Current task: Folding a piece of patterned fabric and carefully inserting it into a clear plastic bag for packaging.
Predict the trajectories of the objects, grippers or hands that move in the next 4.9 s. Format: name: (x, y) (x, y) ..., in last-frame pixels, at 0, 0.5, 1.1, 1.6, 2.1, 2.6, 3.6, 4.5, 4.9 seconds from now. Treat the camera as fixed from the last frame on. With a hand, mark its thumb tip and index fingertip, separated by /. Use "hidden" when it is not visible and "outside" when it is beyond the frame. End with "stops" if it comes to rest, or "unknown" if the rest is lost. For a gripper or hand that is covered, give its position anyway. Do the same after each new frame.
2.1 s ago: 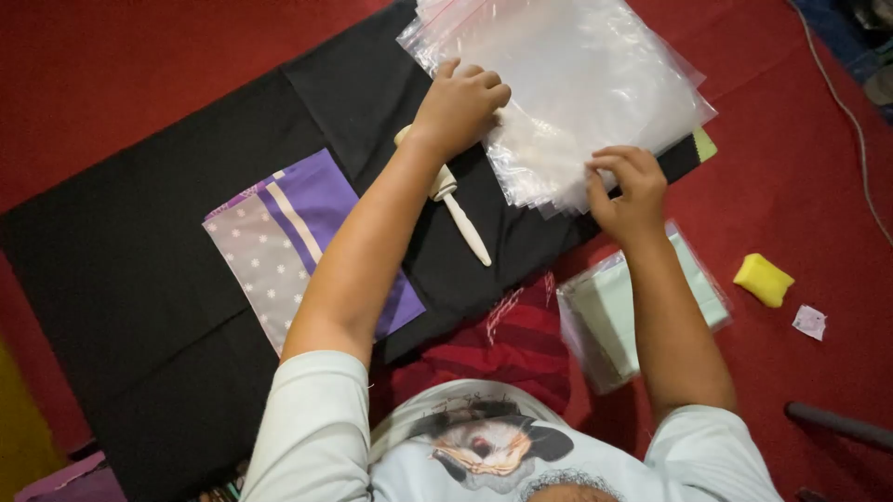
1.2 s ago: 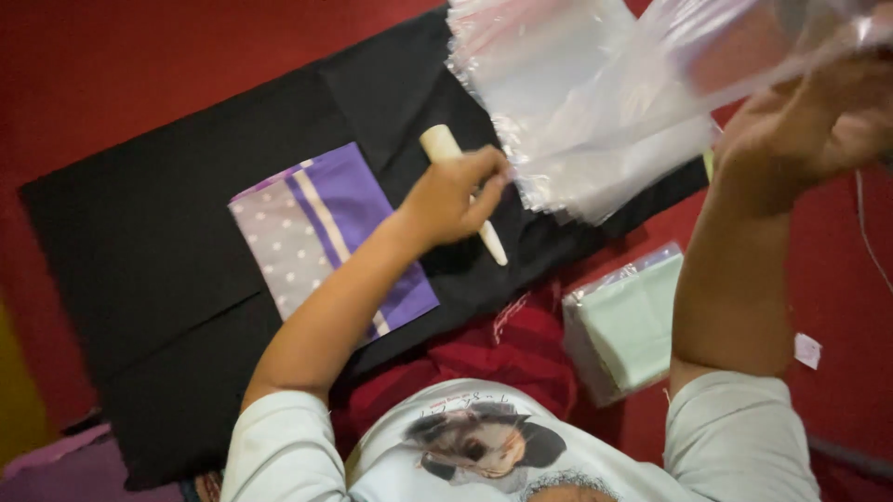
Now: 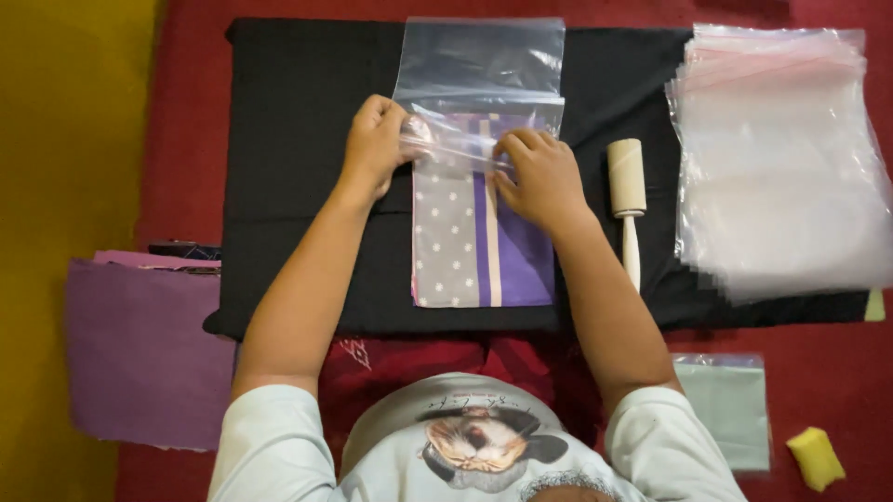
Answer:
clear plastic zip bag: (480, 92) (489, 95) (490, 94) (490, 93) (490, 94) (490, 94) (494, 89) (499, 58) (521, 51)
left hand: (401, 116)/(404, 119) (424, 121)/(397, 88) (489, 162)/(492, 159) (487, 164)/(493, 144) (486, 148)/(490, 137) (484, 136)/(494, 140) (434, 122)/(453, 79) (466, 127)/(462, 92) (488, 150)/(483, 121)
right hand: (495, 179)/(500, 153) (510, 165)/(508, 162) (512, 160)/(511, 158) (499, 170)/(500, 168) (505, 168)/(509, 171) (511, 158)/(519, 156) (556, 141)/(549, 121) (572, 111)/(567, 75) (579, 102)/(577, 75)

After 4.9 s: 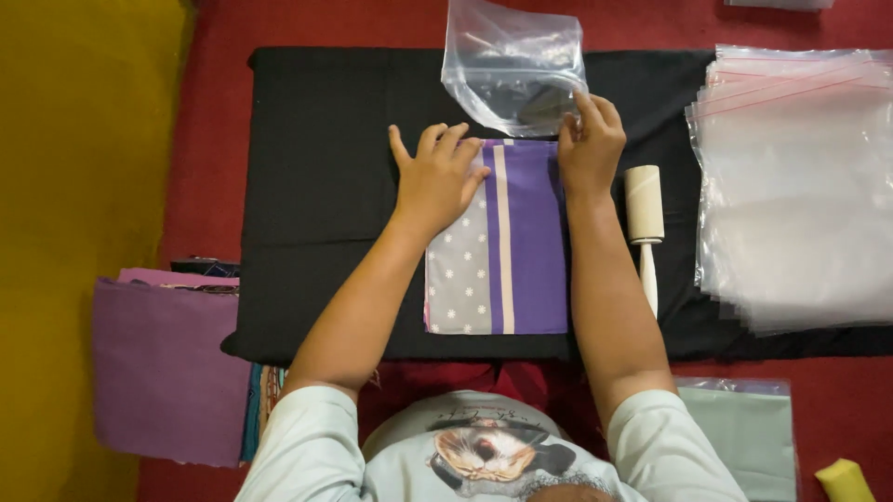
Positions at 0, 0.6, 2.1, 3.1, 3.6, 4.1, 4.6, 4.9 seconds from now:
clear plastic zip bag: (513, 70) (512, 66) (491, 100) (494, 98) (486, 100) stops
left hand: (485, 170)/(478, 143) (462, 177)/(467, 166) (472, 176)/(479, 168) (454, 159)/(458, 144) (456, 155)/(453, 113) (460, 157)/(457, 125) (461, 154)/(462, 134) (456, 158)/(461, 136)
right hand: (574, 118)/(571, 91) (572, 120)/(567, 91) (564, 144)/(563, 132) (561, 141)/(562, 147) (529, 177)/(543, 131) (539, 155)/(542, 137) stops

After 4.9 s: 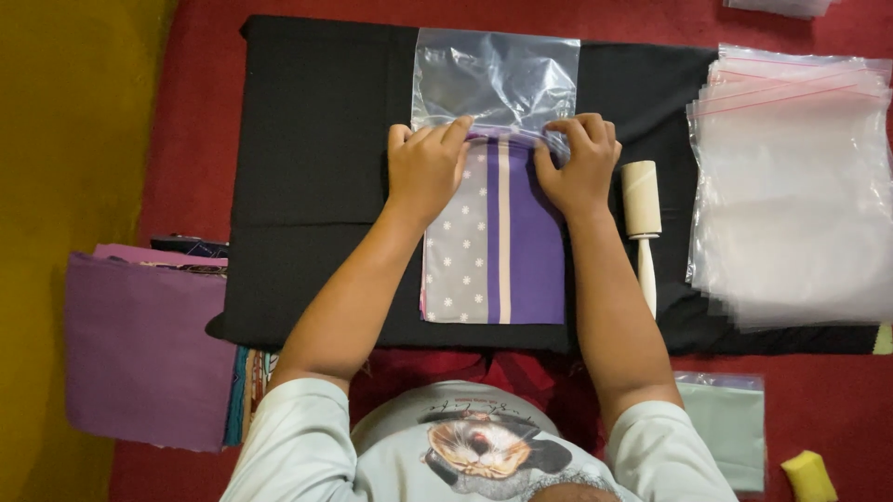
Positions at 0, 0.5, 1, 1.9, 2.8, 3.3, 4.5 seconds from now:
clear plastic zip bag: (495, 89) (501, 89) (502, 91) (508, 100) (497, 113) (511, 124) (501, 138)
left hand: (462, 145)/(469, 122) (427, 145)/(434, 103) (433, 138)/(432, 90) (436, 160)/(437, 141) (429, 190)/(421, 186) (428, 207)/(426, 207) (426, 240)/(419, 238)
right hand: (540, 148)/(550, 135) (552, 148)/(550, 147) (549, 150)/(548, 147) (570, 176)/(559, 157) (573, 199)/(567, 189) (574, 223)/(567, 216) (570, 249)/(567, 246)

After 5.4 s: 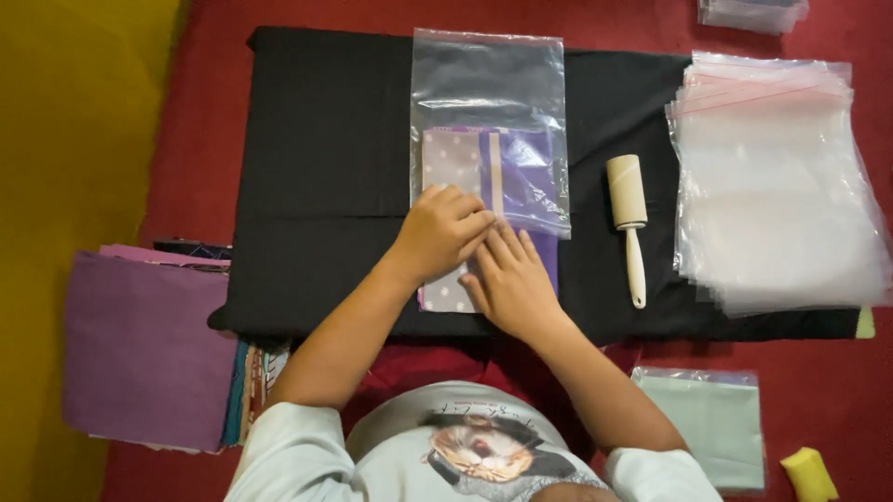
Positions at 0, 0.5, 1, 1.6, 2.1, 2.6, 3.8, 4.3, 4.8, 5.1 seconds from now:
folded purple and grey polka-dot fabric: (488, 220) (490, 208) (492, 200) (492, 187) (493, 170) (488, 147) (492, 120) (492, 114) (494, 130) (491, 138)
clear plastic zip bag: (490, 134) (487, 131) (488, 129) (490, 132) (488, 129) (486, 126) (490, 126) (489, 127) (494, 146) (490, 156)
left hand: (491, 225)/(487, 221) (491, 227)/(487, 226) (491, 227)/(489, 225) (492, 226)/(490, 223) (491, 225)/(490, 222) (490, 224)/(489, 222) (492, 222)/(489, 223) (490, 225)/(489, 223) (496, 248)/(489, 244) (499, 273)/(488, 252)
right hand: (465, 274)/(474, 238) (461, 254)/(478, 209) (459, 251)/(477, 203) (461, 249)/(479, 205) (469, 256)/(481, 211) (463, 260)/(478, 212) (460, 258)/(476, 208) (463, 257)/(478, 204) (470, 284)/(490, 247) (497, 297)/(493, 284)

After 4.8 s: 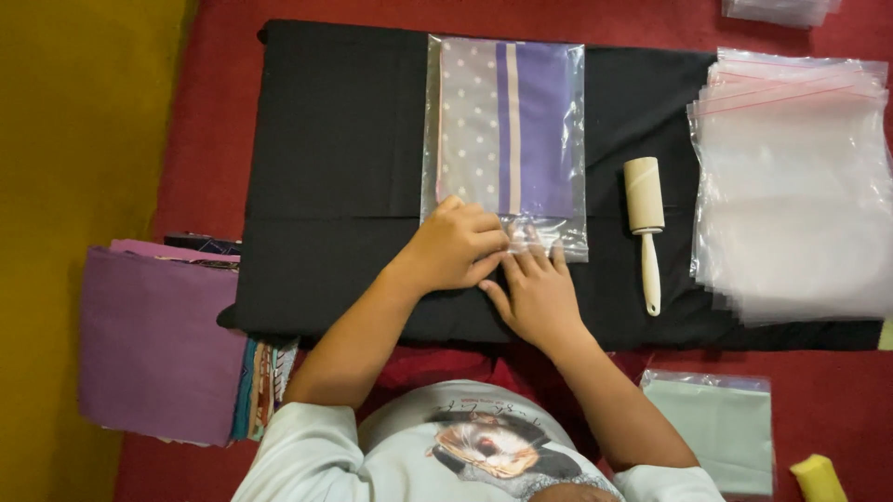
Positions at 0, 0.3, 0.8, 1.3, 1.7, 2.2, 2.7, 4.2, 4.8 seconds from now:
left hand: (505, 252)/(499, 248) (508, 277)/(497, 256) (504, 279)/(499, 255) (504, 247)/(498, 247) (506, 244)/(498, 248) stops
right hand: (478, 287)/(498, 249) (505, 301)/(502, 288) (548, 263)/(546, 263) (548, 257)/(554, 248) (557, 252)/(554, 253) (558, 251)/(554, 254) (559, 250)/(553, 257) (545, 249)/(541, 252) (542, 247)/(540, 256)

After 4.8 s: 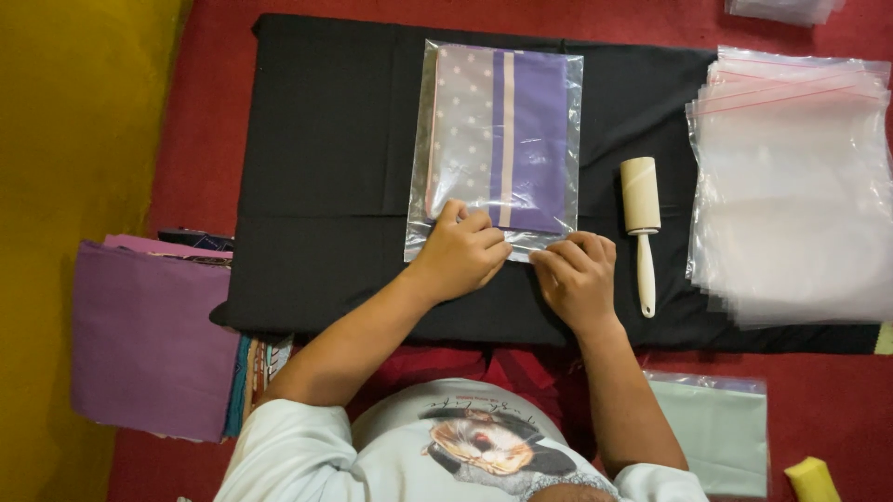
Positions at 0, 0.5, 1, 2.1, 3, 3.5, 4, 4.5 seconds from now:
left hand: (507, 246)/(496, 254) (504, 249)/(495, 255) (498, 250)/(485, 254) (468, 253)/(457, 253) (457, 250)/(442, 255) (452, 253)/(440, 254) (459, 245)/(447, 254) (454, 246)/(446, 248)
right hand: (538, 250)/(536, 259) (518, 250)/(520, 255) (515, 249)/(515, 251) (499, 247)/(500, 257) (475, 249)/(478, 255) (506, 253)/(509, 261) (523, 259)/(526, 266) (543, 268)/(545, 255)

